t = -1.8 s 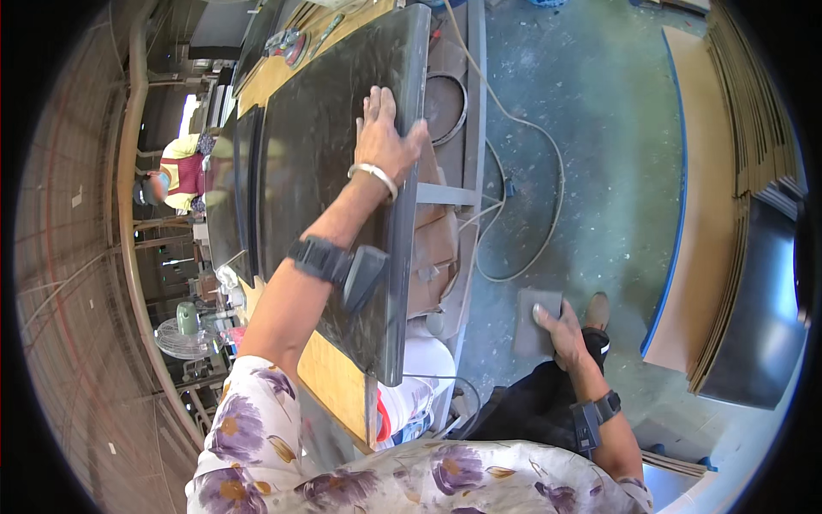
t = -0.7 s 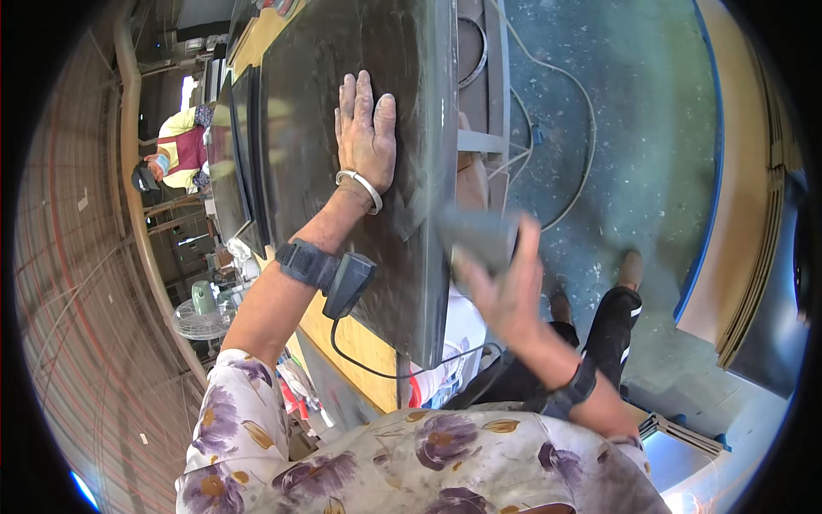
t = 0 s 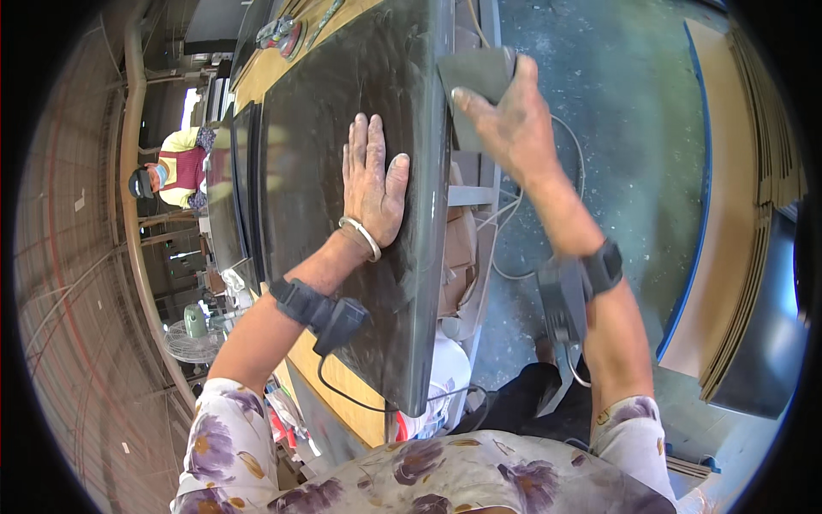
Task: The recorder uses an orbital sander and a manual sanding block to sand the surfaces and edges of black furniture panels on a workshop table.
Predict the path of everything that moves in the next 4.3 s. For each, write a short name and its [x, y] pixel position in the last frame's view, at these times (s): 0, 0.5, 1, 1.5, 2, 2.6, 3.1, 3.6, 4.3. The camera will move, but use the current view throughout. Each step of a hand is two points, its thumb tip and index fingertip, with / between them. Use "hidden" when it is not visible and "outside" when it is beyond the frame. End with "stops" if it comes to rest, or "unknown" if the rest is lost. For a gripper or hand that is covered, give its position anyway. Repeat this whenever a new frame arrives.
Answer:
gray sanding block: [478, 93] [480, 135] [483, 68] [485, 84] [479, 79] [462, 8] [475, 42] [461, 37] outside
right hand: [462, 102]/[502, 77] [464, 139]/[506, 107] [462, 65]/[494, 51] [466, 88]/[500, 60] [459, 64]/[500, 34] [456, 30]/outside [460, 55]/[490, 16] [457, 60]/[480, 0] outside

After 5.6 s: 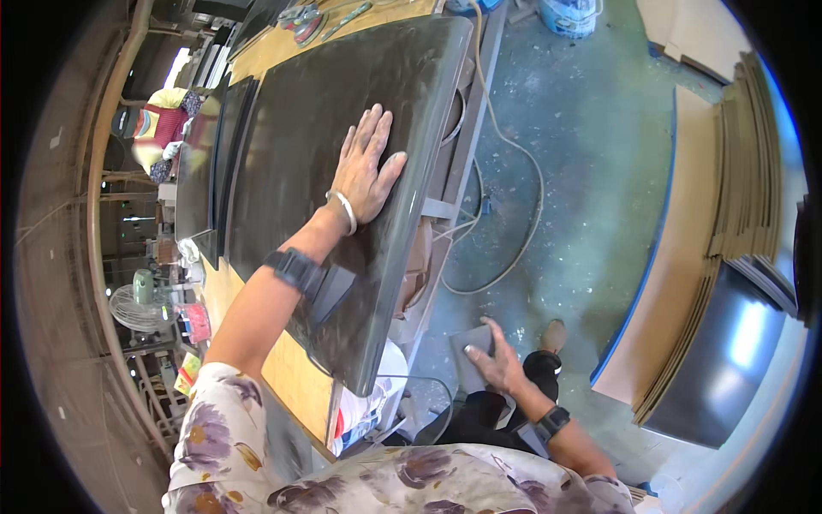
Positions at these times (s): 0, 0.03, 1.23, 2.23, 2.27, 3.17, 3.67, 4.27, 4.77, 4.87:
gray sanding block: [473, 357] [479, 357] [461, 433] [455, 331] [427, 332] [391, 306] [410, 286] [396, 232] [367, 368] [392, 283]
left hand: [406, 165]/[384, 115] [410, 162]/[384, 113] [404, 297]/[380, 244] [342, 262]/[329, 228] [341, 262]/[329, 227] [346, 273]/[332, 235] [342, 276]/[329, 237] [342, 273]/[328, 235] [348, 259]/[337, 226] [349, 256]/[340, 224]
right hand: [465, 354]/[486, 322] [470, 354]/[492, 322] [454, 430]/[470, 405] [432, 356]/[481, 302] [411, 348]/[458, 288] [375, 309]/[422, 260] [392, 290]/[445, 244] [381, 257]/[427, 187] [365, 381]/[375, 339] [382, 296]/[413, 238]

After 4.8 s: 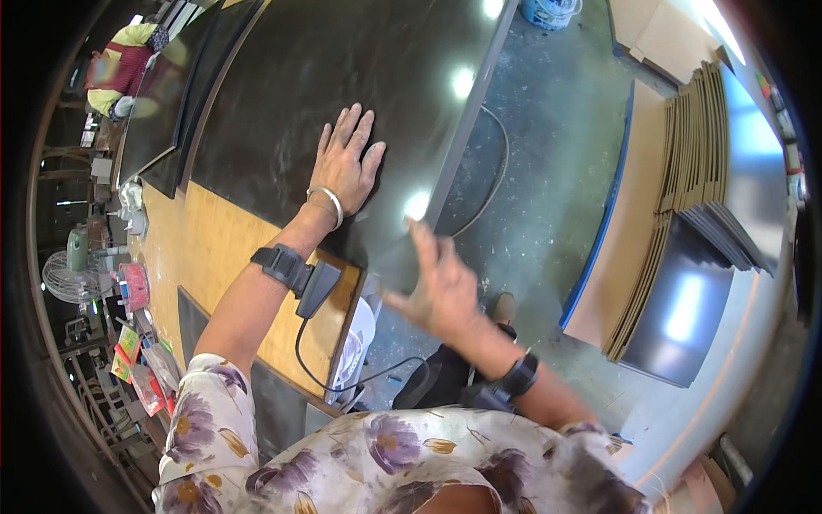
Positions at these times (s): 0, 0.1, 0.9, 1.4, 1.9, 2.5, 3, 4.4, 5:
gray sanding block: [401, 267] [436, 166] [501, 24] outside outside outside outside [396, 313] [573, 332]
left hand: [378, 146]/[369, 112] [379, 144]/[371, 111] [377, 143]/[360, 111] [382, 96]/[362, 66] [377, 102]/[360, 68] [379, 99]/[362, 65] [377, 103]/[360, 69] [400, 67]/[372, 47] [404, 285]/[362, 259]
right hand: [390, 292]/[420, 223] [420, 183]/[468, 118] [472, 26]/[521, 8] outside outside outside outside [383, 335]/[415, 277] [559, 334]/[590, 305]

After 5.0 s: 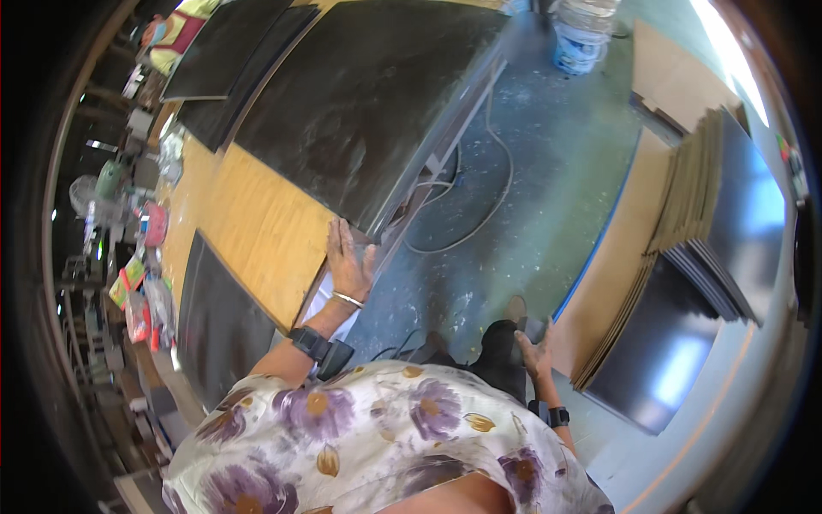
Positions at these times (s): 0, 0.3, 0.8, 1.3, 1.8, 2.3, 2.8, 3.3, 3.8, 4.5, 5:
black furniture panel with rounded gray edge: [366, 103] [366, 103] [376, 105] [381, 99] [303, 64] [318, 47] [338, 57] [348, 68] [287, 69] [280, 63] [273, 82]
gray sanding block: [530, 337] [570, 316] [587, 287] [590, 259] [565, 140] [427, 76] [458, 34] [450, 88] outside outside outside
left hand: [381, 251]/[351, 220] [456, 255]/[433, 244] [434, 168]/[443, 158] [443, 159]/[436, 146] [299, 47]/[304, 39] [315, 23]/[317, 17] [318, 53]/[332, 40] [327, 91]/[339, 75] [213, 83]/[245, 59] [223, 32]/[244, 39] [267, 9]/[260, 20]
right hand: [516, 334]/[552, 316] [560, 303]/[587, 285] [569, 272]/[597, 242] [566, 237]/[581, 211] [555, 125]/[553, 92] [453, 40]/outside [439, 27]/outside [437, 70]/outside outside outside outside

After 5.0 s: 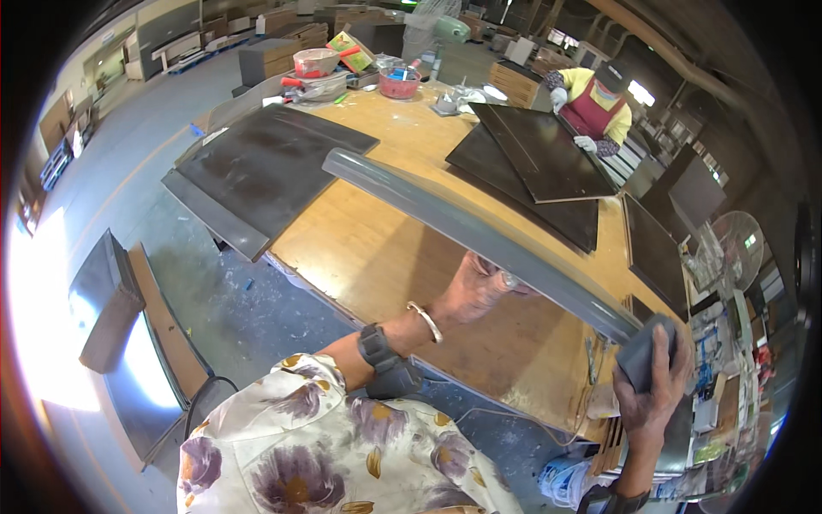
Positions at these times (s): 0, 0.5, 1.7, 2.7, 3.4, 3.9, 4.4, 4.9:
black furniture panel with rounded gray edge: [488, 238] [514, 276] [529, 301] [530, 303] [556, 289] [551, 305] [565, 289] [550, 300]
gray sanding block: [647, 352] [630, 406] [570, 405] [599, 414] [539, 374] stops
small putty knife: [592, 362] [592, 362] [592, 362] [592, 362] [592, 362] [588, 385] [582, 412] [612, 409]
left hand: [507, 277]/[519, 251] [451, 267]/[460, 270] [449, 284]/[462, 298] [454, 287]/[472, 281] [441, 247]/[486, 231] [407, 261]/[448, 230] [443, 254]/[487, 233] [451, 286]/[483, 280]
right hand: [609, 365]/[643, 308] [599, 417]/[645, 381] [543, 420]/[580, 372] [573, 423]/[614, 383] [526, 375]/[552, 365] [562, 354]/[573, 345] [590, 405]/[583, 392] [606, 420]/[626, 397]

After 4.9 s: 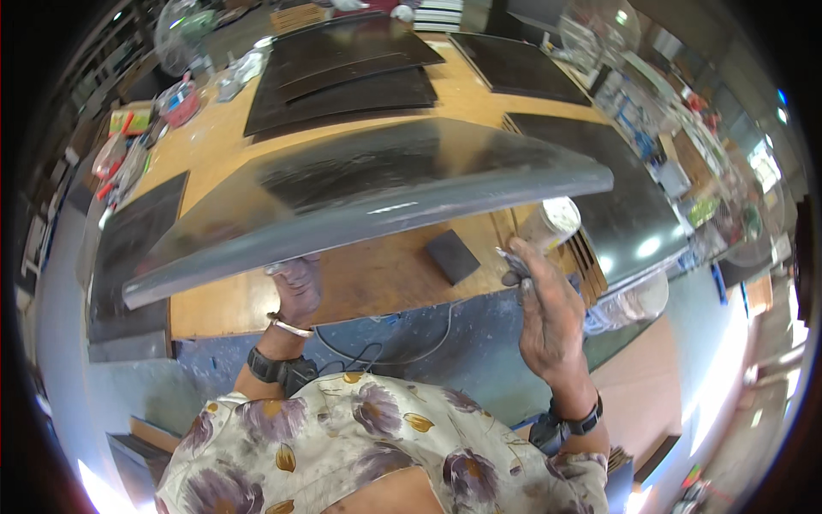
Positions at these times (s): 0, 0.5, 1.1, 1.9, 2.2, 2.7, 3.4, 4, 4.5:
black furniture panel with rounded gray edge: [372, 190] [331, 192] [326, 191] [334, 193] stops
small putty knife: [514, 266] [435, 254] [437, 234] [451, 245] [441, 229] [427, 236] [425, 233] [429, 227] [420, 235]
left hand: [257, 264]/[293, 227] [277, 247]/[298, 239] [274, 245]/[299, 238] [281, 246]/[297, 241] [279, 251]/[296, 246] [286, 252]/[296, 252] [289, 241]/[311, 239] stops
right hand: [519, 281]/[519, 242] [475, 279]/[430, 237] [483, 260]/[431, 214] [435, 260]/[441, 255] [460, 259]/[440, 217] [475, 266]/[422, 219] [472, 263]/[426, 214] [467, 260]/[421, 208] [468, 264]/[425, 216]

